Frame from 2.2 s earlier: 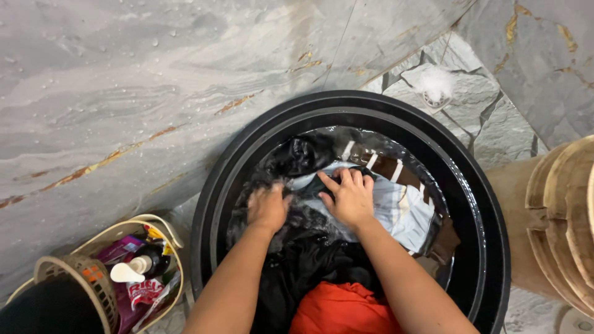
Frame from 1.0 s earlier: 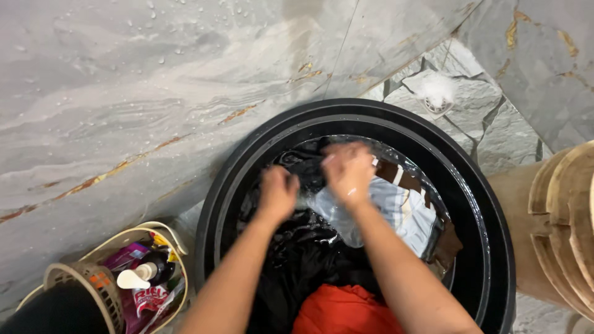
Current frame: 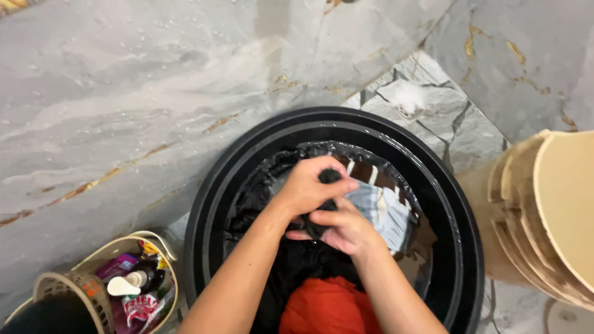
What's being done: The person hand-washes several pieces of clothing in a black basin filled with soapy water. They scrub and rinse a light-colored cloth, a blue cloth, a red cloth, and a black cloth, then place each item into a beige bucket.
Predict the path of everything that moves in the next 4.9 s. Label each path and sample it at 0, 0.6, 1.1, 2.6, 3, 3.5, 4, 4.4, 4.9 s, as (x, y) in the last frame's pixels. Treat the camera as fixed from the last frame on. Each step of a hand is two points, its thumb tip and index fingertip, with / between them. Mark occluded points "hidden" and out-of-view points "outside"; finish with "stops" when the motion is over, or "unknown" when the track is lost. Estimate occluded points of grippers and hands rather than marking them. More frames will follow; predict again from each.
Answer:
small black cloth: (323, 204) (418, 203) (511, 203) hidden hidden hidden hidden hidden hidden
light blue cloth: (379, 210) (379, 210) (379, 210) (294, 200) (296, 186) (289, 199) (298, 193) (343, 162) (289, 200)
left hand: (348, 182)/(343, 175) (350, 166)/(344, 190) (329, 169)/(322, 160) (283, 189)/(298, 181) (278, 178)/(273, 180) (275, 187)/(281, 186) (284, 173)/(292, 182) (325, 150)/(313, 143) (290, 232)/(278, 188)
right hand: (319, 217)/(311, 188) (313, 210)/(315, 206) (511, 195)/(496, 184) (248, 222)/(257, 212) (326, 181)/(334, 157) (299, 221)/(304, 189) (273, 213)/(282, 205) (346, 170)/(354, 161) (311, 229)/(301, 181)

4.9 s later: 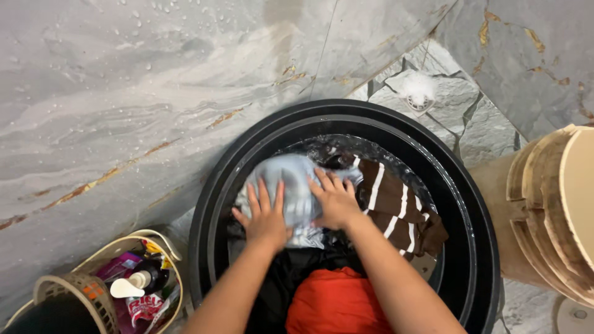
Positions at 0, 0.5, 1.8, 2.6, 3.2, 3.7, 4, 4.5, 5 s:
light blue cloth: (292, 195) (296, 205) (293, 187) (291, 167) (309, 165) (359, 168) (411, 198) (368, 191) (381, 179)
left hand: (295, 228)/(281, 182) (290, 211)/(282, 180) (289, 213)/(274, 192) (274, 169)/(275, 172) (296, 151)/(310, 150) (319, 106)/(343, 117) (498, 224)/(450, 197) (385, 171)/(402, 195) (374, 148)/(402, 162)
right hand: (316, 224)/(305, 175) (319, 214)/(315, 186) (304, 200)/(310, 182) (301, 166)/(309, 141) (302, 198)/(320, 147) (394, 224)/(397, 181) (531, 241)/(413, 198) (441, 166)/(446, 167) (508, 175)/(482, 182)

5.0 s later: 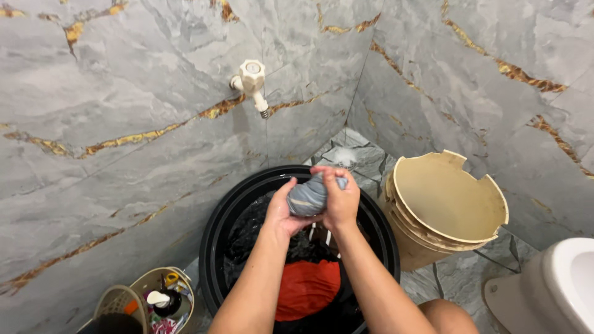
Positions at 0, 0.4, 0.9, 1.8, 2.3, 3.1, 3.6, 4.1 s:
light blue cloth: (310, 196) (315, 227) (352, 222) (423, 213) stops
red garment: (307, 289) (307, 289) (307, 289) (307, 289) (298, 250) (286, 204) (270, 165) (272, 215)
left hand: (294, 177)/(312, 183) (333, 210)/(339, 213) (330, 198)/(329, 198) (312, 184)/(289, 167) (272, 218)/(268, 225) (266, 138)/(248, 139) (256, 100)/(240, 58) (238, 199)/(248, 182)
right hand: (327, 171)/(324, 177) (291, 281)/(295, 271) (293, 271)/(297, 265) (319, 289)/(316, 245) (312, 250)/(310, 225) (345, 187)/(349, 181) (319, 137)/(313, 125) (305, 202)/(306, 186)

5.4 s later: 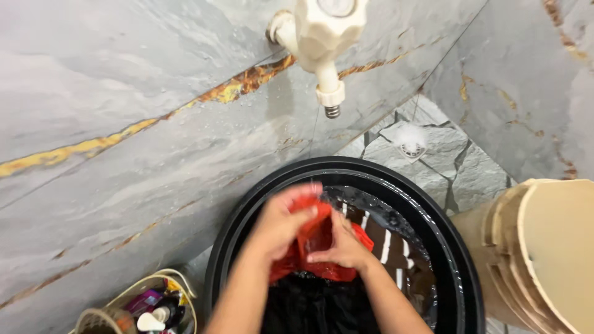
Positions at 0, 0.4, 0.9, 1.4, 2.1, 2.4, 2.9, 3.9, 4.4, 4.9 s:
red garment: (316, 241) (303, 243) (321, 228) (328, 219) (336, 246) (341, 241) (348, 245) (341, 241) (392, 230) (358, 187)
left hand: (314, 214)/(318, 191) (283, 183)/(281, 191) (299, 202)/(315, 204) (279, 154)/(316, 161) (334, 210)/(344, 212) (329, 198)/(334, 205) (271, 199)/(283, 188) (255, 208)/(250, 178) (302, 147)/(337, 106) (236, 79)/(230, 40)
right hand: (311, 255)/(331, 209) (295, 255)/(306, 231) (326, 226)/(331, 211) (311, 248)/(323, 230) (354, 217)/(356, 232) (358, 214)/(373, 217) (411, 238)/(435, 222) (471, 226)/(452, 213) (466, 182)/(539, 77) (549, 120)/outside

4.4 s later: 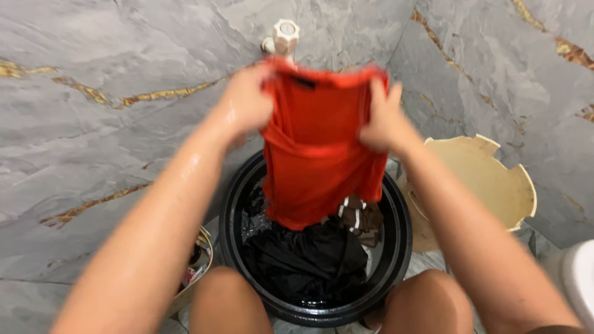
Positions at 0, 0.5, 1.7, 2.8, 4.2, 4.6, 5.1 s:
red garment: (322, 148) (294, 113) (297, 219) (290, 204) (292, 199) stops
left hand: (271, 97)/(283, 83) (247, 73)/(244, 62) (295, 224)/(290, 211) (285, 183)/(294, 192) (276, 168)/(287, 177) (293, 189)/(300, 197) (295, 161)/(302, 174)
right hand: (363, 130)/(379, 75) (352, 79)/(352, 35) (298, 232)/(307, 211) (283, 201)/(286, 197) (303, 198)/(306, 188) (276, 189)/(281, 187) (305, 177)/(317, 159)

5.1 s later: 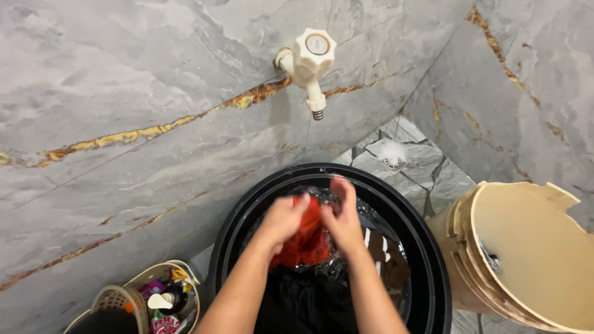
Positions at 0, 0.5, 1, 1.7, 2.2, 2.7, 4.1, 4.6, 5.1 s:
red garment: (306, 237) (291, 234) (310, 221) (315, 211) (319, 224) (318, 220) (317, 224) (299, 235) (295, 246)
left hand: (309, 193)/(317, 209) (280, 189)/(297, 193) (290, 197)/(299, 197) (241, 149)/(305, 161) (312, 205)/(324, 203) (292, 190)/(277, 186) (298, 203)/(309, 203) (253, 203)/(250, 197) (292, 258)/(280, 236)
right hand: (320, 211)/(335, 184) (290, 240)/(301, 225) (327, 198)/(328, 198) (321, 239)/(324, 223) (317, 202)/(324, 210) (364, 183)/(369, 186) (320, 205)/(323, 203) (353, 223)/(369, 207) (304, 273)/(306, 237)

